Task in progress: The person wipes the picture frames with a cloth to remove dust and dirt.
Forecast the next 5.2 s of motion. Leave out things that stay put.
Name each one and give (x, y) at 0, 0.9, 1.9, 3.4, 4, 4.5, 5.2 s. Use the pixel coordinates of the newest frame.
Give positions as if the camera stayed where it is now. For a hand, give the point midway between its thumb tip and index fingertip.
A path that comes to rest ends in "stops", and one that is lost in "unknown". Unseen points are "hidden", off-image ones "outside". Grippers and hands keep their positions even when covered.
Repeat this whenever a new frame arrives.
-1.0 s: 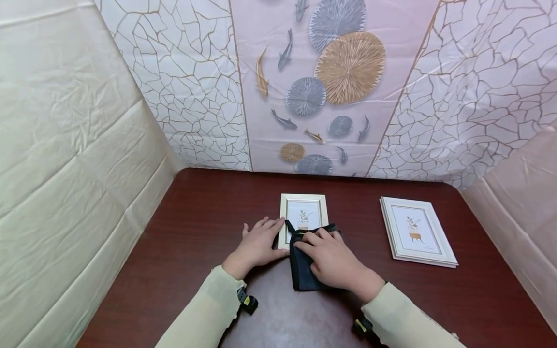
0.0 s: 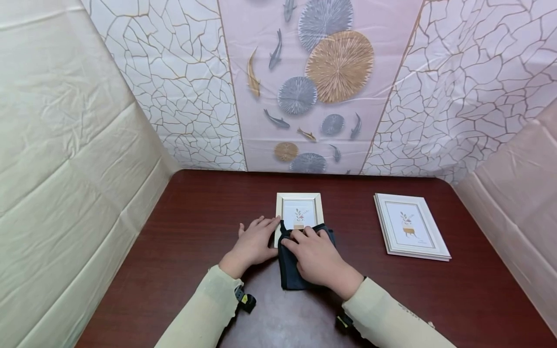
dark cleaning cloth: (308, 258) (317, 259) (332, 262) (309, 261) (310, 269) (309, 276) (308, 292)
right hand: (295, 247) (307, 247) (323, 248) (300, 250) (299, 262) (297, 273) (294, 290)

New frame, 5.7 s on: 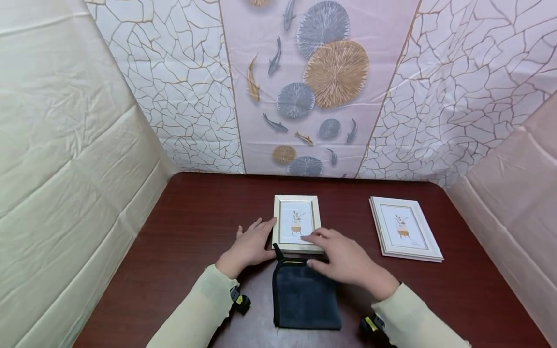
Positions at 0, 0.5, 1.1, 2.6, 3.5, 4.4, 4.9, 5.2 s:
dark cleaning cloth: (305, 293) (305, 293) (307, 293) (273, 296) (260, 263) (263, 258) (264, 248) (264, 246)
left hand: (284, 234) (303, 248) (320, 289) (304, 279) (285, 244) (288, 246) (289, 236) (290, 232)
right hand: (308, 249) (321, 236) stops

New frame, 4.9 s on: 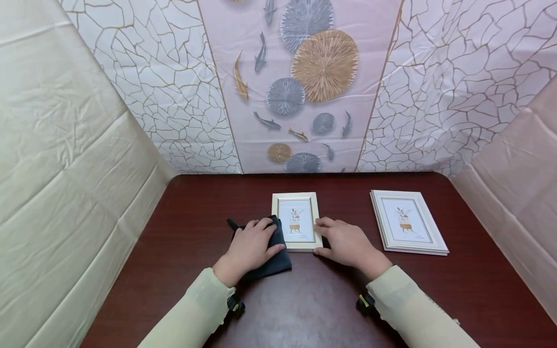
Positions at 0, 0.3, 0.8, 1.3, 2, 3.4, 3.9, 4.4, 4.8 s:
dark cleaning cloth: (260, 248) (260, 246) (260, 235) (261, 226) (263, 220) (261, 234) (262, 247) (262, 257) (261, 263)
left hand: (286, 235) (286, 231) (286, 223) (285, 214) (286, 209) (286, 223) (286, 234) (286, 244) (286, 249)

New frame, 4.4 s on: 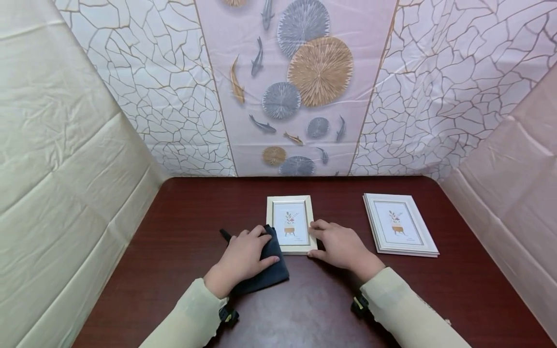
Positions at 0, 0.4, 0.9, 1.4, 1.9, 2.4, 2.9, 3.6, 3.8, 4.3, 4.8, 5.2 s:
dark cleaning cloth: (257, 260) (256, 265) (256, 269) (256, 272) (259, 271) (269, 267) (276, 266) (279, 262) (280, 258) (280, 250) (278, 242) (278, 247)
left hand: (281, 247) (281, 252) (280, 255) (280, 256) (286, 255) (298, 255) (306, 256) (309, 252) (308, 248) (304, 237) (303, 229) (305, 238)

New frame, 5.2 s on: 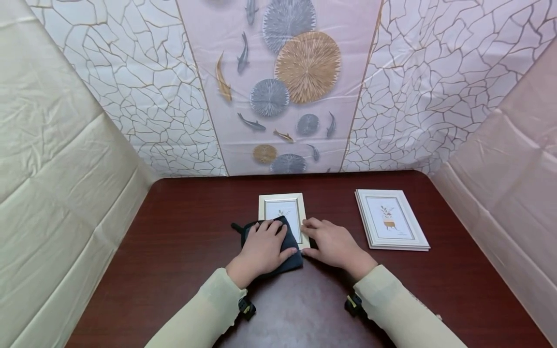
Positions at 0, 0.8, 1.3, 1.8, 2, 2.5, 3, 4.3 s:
dark cleaning cloth: (271, 246) (271, 256) (271, 261) (280, 282) (284, 288) (290, 300) stops
left hand: (297, 236) (297, 258) (298, 264) (311, 291) (315, 298) (325, 310) (305, 271) (269, 235)
right hand: (306, 239) (306, 238) (306, 239) (306, 238) (306, 239) (306, 239) (306, 239) (307, 299)

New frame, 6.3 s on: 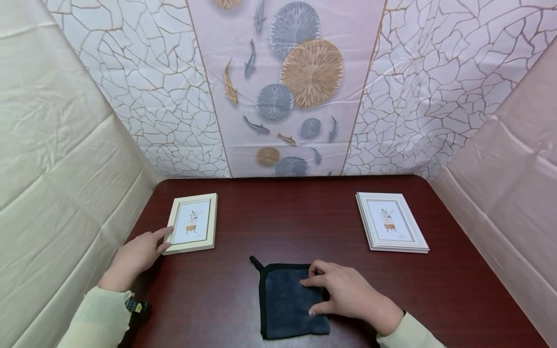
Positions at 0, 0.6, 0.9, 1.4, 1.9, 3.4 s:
white picture frame: (390, 221) (390, 221) (390, 221) (390, 221) (388, 222) (311, 217)
left hand: (179, 236) (268, 269) (283, 288) stops
right hand: (308, 297) (307, 297) (307, 296) (351, 256) (415, 242) (336, 235)

